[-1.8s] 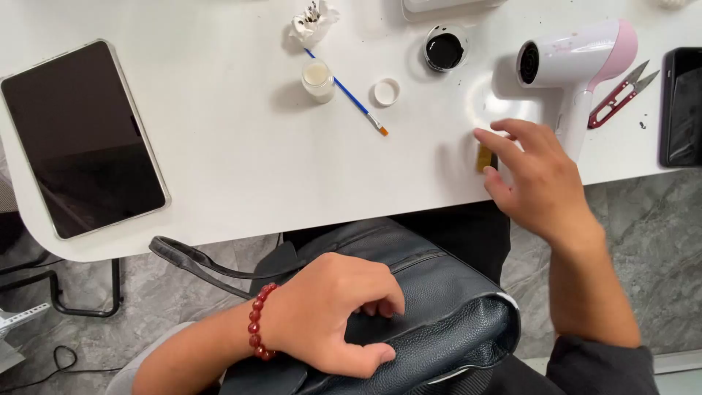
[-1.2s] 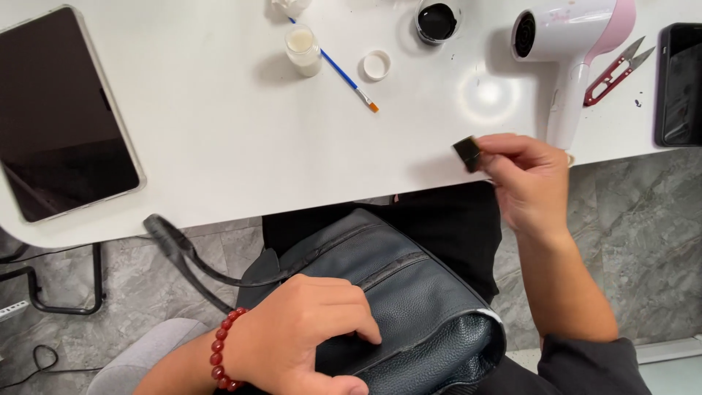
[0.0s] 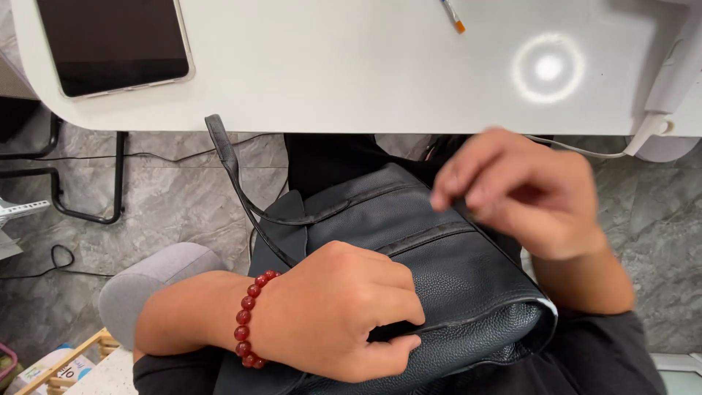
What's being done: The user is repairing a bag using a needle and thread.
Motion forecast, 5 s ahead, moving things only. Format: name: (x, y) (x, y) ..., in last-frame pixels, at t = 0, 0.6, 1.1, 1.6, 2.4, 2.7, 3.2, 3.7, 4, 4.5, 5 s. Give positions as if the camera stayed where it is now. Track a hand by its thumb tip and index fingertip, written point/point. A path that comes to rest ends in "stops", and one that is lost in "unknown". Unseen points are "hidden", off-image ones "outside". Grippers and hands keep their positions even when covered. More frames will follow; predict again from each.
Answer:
dark leather handbag: (389, 280) (373, 276) (376, 267) (371, 267) (376, 266) (378, 263) (378, 262) (369, 264) stops
small black and yellow sandpaper piece: (449, 215) (460, 318) (479, 323) hidden hidden hidden (468, 314) (452, 326) stops
left hand: (410, 347)/(406, 327) (402, 344)/(401, 328) (395, 341)/(404, 314) (399, 319)/(390, 313) (406, 321)/(383, 319) (405, 317)/(386, 316) (391, 341)/(399, 318) (400, 317)/(392, 316) (399, 311)/(387, 316) stops
right hand: (486, 203)/(483, 197) (488, 326)/(453, 312) (487, 322)/(467, 307) (476, 349)/(445, 317) (464, 348)/(438, 313) (463, 346)/(438, 313) (487, 324)/(453, 296) (468, 340)/(452, 317) (467, 348)/(448, 316) (476, 343)/(456, 304) (468, 340)/(448, 301)

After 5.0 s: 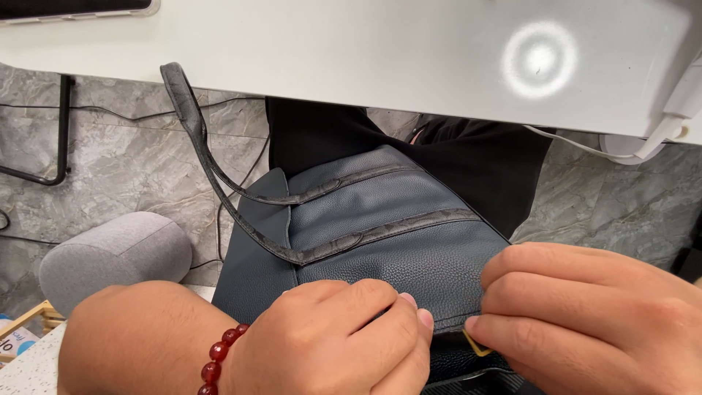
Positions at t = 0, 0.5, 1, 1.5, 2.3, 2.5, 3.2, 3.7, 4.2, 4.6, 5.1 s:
dark leather handbag: (382, 268) (383, 268) (382, 266) (384, 265) (388, 269) (387, 269) (393, 270) stops
small black and yellow sandpaper piece: (477, 343) (502, 340) (489, 357) hidden hidden hidden hidden hidden hidden hidden hidden
left hand: (425, 322)/(410, 330) (427, 328)/(413, 340) (425, 329)/(413, 336) (429, 320)/(407, 334) (427, 329)/(406, 331) (426, 335)/(410, 328) (413, 339)/(419, 329) (413, 345)/(418, 337) (418, 345)/(426, 338) (412, 336)/(416, 329) (415, 337)/(419, 330)
right hand: (493, 363)/(477, 320) (507, 356)/(498, 312) (506, 384)/(478, 332) (517, 383)/(480, 326) (510, 376)/(473, 327) (512, 377)/(466, 329) (504, 377)/(469, 332) (505, 388)/(469, 341) (526, 391)/(485, 348) (531, 375)/(487, 338) (522, 378)/(476, 339)

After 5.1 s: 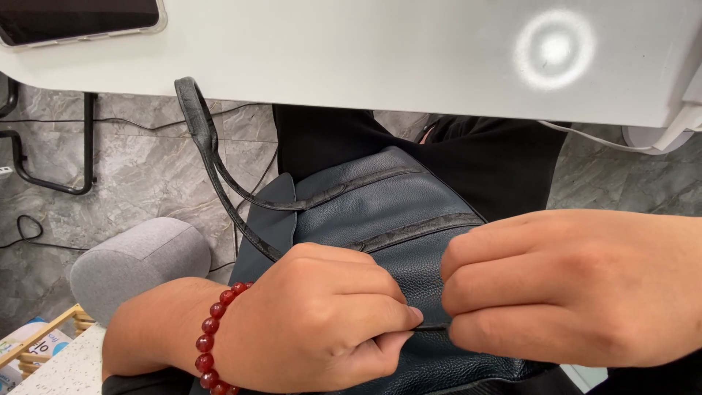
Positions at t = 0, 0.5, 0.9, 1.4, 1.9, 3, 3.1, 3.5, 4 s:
dark leather handbag: (386, 267) (384, 268) (378, 272) (376, 264) (370, 268) (374, 267) stops
right hand: (507, 367)/(461, 329) (491, 371)/(453, 331) (505, 369)/(458, 327) (476, 335)/(472, 304) (477, 364)/(465, 327) (484, 361)/(470, 319) (486, 381)/(460, 325) (502, 373)/(472, 325) (485, 376)/(460, 330)

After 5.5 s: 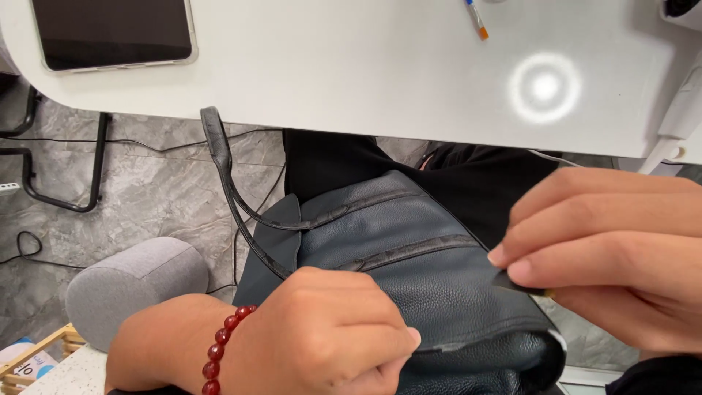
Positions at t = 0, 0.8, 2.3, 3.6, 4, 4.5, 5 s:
dark leather handbag: (393, 291) (380, 286) (381, 280) (376, 281) (374, 280) (378, 281) (385, 284)
small black and yellow sandpaper piece: (518, 285) (476, 371) (478, 361) (461, 369) (472, 366) (456, 372) (466, 373)
left hand: (407, 350)/(394, 345) (414, 353)/(375, 356) (422, 346)/(403, 349) (423, 341)/(406, 351) (412, 339)/(402, 352) (422, 336)/(401, 351) (425, 339)/(405, 346)
right hand: (519, 288)/(516, 262) outside/(467, 347) (504, 385)/(478, 344) (474, 386)/(460, 355) (469, 373)/(466, 344) (456, 376)/(454, 337) (464, 371)/(462, 336)

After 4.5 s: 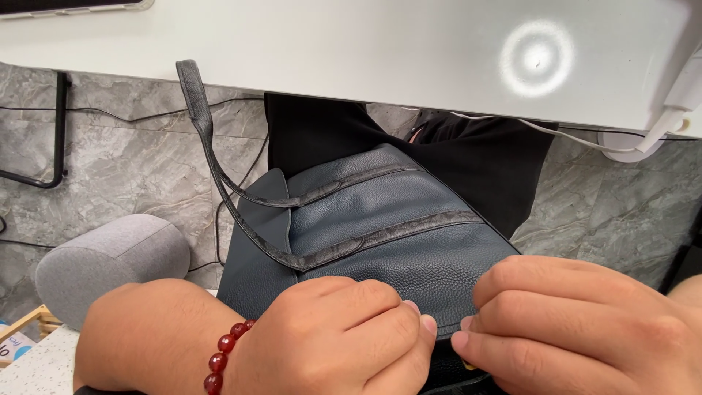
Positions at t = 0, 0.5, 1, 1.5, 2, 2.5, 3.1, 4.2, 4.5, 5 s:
dark leather handbag: (384, 268) (391, 271) (394, 271) (391, 269) (389, 269) (394, 268) (398, 271) (386, 273) (384, 274) (387, 280)
small black and yellow sandpaper piece: (468, 363) (479, 363) (488, 359) (491, 367) (482, 368) (481, 370) (494, 345) (486, 311) (492, 308) (539, 336)
left hand: (432, 326)/(411, 342) (435, 329)/(414, 337) (436, 331)/(421, 329) (441, 322)/(409, 342) (440, 324)/(403, 344) (443, 325)/(409, 343) (432, 343)/(425, 335) (432, 339)/(423, 338) (426, 344)/(422, 333) (427, 341)/(414, 342)
right hand: (468, 367)/(467, 327) (474, 361)/(474, 325) (482, 366)/(485, 327) (479, 371)/(486, 330) (469, 378)/(478, 335) (472, 379)/(479, 339) (522, 363)/(497, 332) (525, 343)/(493, 335) (548, 333)/(510, 331) (582, 350)/(569, 344)

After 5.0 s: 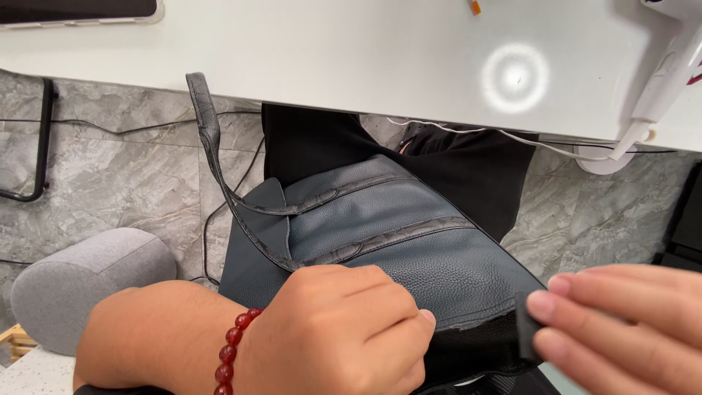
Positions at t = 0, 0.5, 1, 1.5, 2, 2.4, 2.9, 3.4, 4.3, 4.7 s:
small black and yellow sandpaper piece: (528, 327) (481, 312) (474, 310) (461, 319) hidden hidden hidden hidden (474, 307) (469, 294)
left hand: (422, 331)/(408, 331) (422, 342)/(399, 335) (422, 336)/(401, 336) (431, 325)/(413, 327) (429, 332)/(417, 322) (430, 319)/(411, 329) (428, 310)/(407, 331) stops
right hand: (568, 339)/(555, 333) (486, 328)/(469, 287) (478, 330)/(462, 291) (479, 333)/(463, 296) (469, 322)/(461, 285) (472, 320)/(458, 284) (468, 316)/(458, 279) (469, 311)/(465, 281) (472, 321)/(471, 285) (466, 300)/(467, 266)

